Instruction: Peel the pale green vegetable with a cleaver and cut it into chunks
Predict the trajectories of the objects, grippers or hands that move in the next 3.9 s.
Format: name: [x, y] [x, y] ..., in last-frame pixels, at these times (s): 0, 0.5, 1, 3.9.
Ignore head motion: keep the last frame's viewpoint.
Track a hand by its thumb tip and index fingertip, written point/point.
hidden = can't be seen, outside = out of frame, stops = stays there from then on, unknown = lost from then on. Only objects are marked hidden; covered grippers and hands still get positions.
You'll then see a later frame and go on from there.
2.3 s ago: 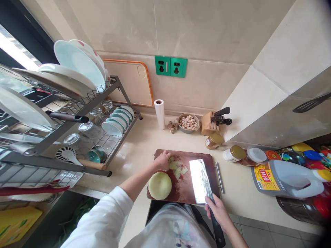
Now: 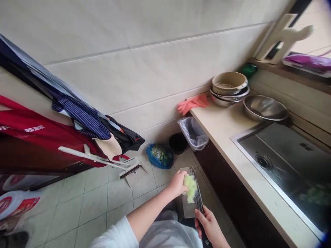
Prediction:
steel cleaver with black handle: [192, 196] [166, 157] [167, 158] hidden
pile of pale green peels: [190, 187] [165, 156] [164, 154] hidden
left hand: [187, 192]/[188, 177] [165, 157]/[163, 153] [163, 157]/[163, 158] outside
right hand: [194, 208]/[197, 216] [167, 158]/[169, 161] [164, 156]/[165, 158] unknown

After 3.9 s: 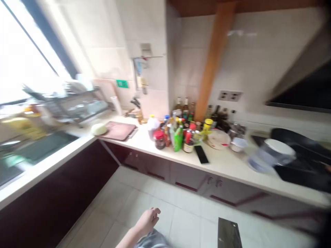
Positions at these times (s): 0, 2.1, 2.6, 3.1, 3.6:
steel cleaver with black handle: hidden [110, 127] [116, 127] [116, 127] [114, 133]
left hand: [155, 219]/[160, 215] [105, 133]/[107, 135] [107, 132]/[108, 134] [106, 134]/[108, 135] [102, 135]/[104, 135]

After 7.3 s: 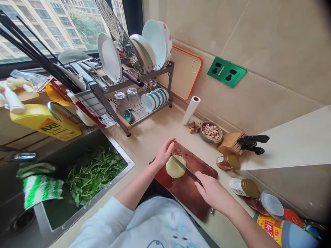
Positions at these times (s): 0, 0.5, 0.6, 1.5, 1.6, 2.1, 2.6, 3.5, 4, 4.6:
steel cleaver with black handle: [186, 169] [185, 168] [185, 167] [181, 169] [182, 169] [181, 170] [182, 168] [187, 176] [181, 177] [176, 173]
peeled pale green vegetable: [176, 167] [176, 167] [176, 167] [176, 167] [176, 167] [180, 165] [178, 165] [181, 160] stops
left hand: [174, 143]/[176, 139] [187, 144]/[190, 137] [189, 144]/[190, 138] [185, 148]/[186, 147] [186, 148]/[187, 146] [183, 151]/[185, 147] [184, 177]/[183, 167] [169, 176]/[171, 162] [164, 152]/[166, 146] [169, 145]/[172, 142]
right hand: [199, 182]/[198, 185] [194, 178]/[194, 180] [194, 177]/[193, 179] [189, 178]/[188, 178] [189, 178]/[188, 178] [188, 178]/[187, 178] [190, 180]/[189, 180] [194, 188]/[193, 191] [193, 195]/[192, 200] [187, 191]/[186, 194]

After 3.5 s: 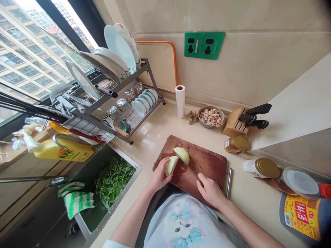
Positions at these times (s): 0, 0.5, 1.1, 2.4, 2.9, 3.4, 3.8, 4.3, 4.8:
steel cleaver with black handle: [190, 170] [178, 173] [172, 170] [202, 179] [218, 186] [211, 182] [207, 174] [204, 170] [202, 168]
peeled pale green vegetable: [182, 155] [182, 155] [182, 155] [183, 157] [198, 161] stops
left hand: [171, 174]/[170, 160] [155, 154]/[158, 146] [160, 145]/[165, 140] [180, 155]/[183, 146] [199, 165]/[198, 152] [211, 148]/[213, 143] [206, 144]/[210, 141] [203, 142]/[206, 141] [202, 142]/[203, 140]
right hand: [198, 180]/[198, 183] [192, 189]/[192, 194] [185, 186]/[184, 189] [208, 203]/[206, 203] [226, 213]/[223, 216] [223, 206]/[217, 204] [221, 204]/[215, 202] [213, 193]/[210, 193] [210, 188]/[207, 188]

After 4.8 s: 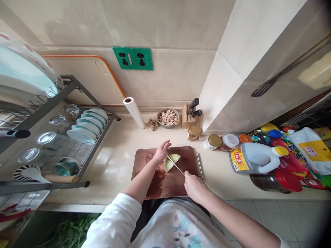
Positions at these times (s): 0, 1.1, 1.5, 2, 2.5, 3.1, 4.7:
steel cleaver with black handle: [176, 166] [192, 167] [203, 169] [202, 168] [198, 170] [173, 211] hidden
peeled pale green vegetable: [172, 163] [173, 162] [175, 162] [178, 171] [172, 179] outside hidden
left hand: [168, 143]/[169, 141] [169, 174]/[169, 157] [173, 175]/[169, 160] [181, 180]/[174, 164] [165, 181]/[169, 172] outside/[128, 233] unknown
right hand: [187, 178]/[185, 180] [200, 184]/[198, 186] [210, 183]/[209, 186] [212, 181]/[211, 184] [211, 184]/[207, 183] [193, 219]/[194, 219] unknown

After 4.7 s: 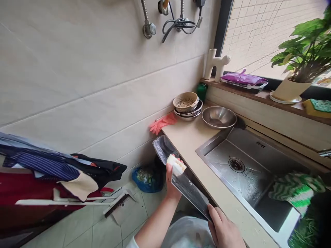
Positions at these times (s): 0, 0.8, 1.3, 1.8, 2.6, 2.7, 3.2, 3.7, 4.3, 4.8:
steel cleaver with black handle: [191, 194] [190, 214] [211, 237] outside outside outside outside outside outside outside
peeled pale green vegetable: [176, 165] [186, 177] [197, 181] [205, 196] [223, 214] [227, 217] [232, 220] [233, 226] [231, 230] [192, 245]
left hand: [168, 163]/[174, 157] [179, 170]/[186, 166] [190, 170]/[199, 174] [205, 182]/[213, 186] [216, 188]/[233, 216] [220, 196]/[235, 220] [230, 226]/[235, 208] [228, 229]/[234, 214] [230, 237]/[230, 217] outside/[185, 222]
right hand: [212, 218]/[205, 207] outside/[198, 244] outside outside outside outside outside outside outside outside

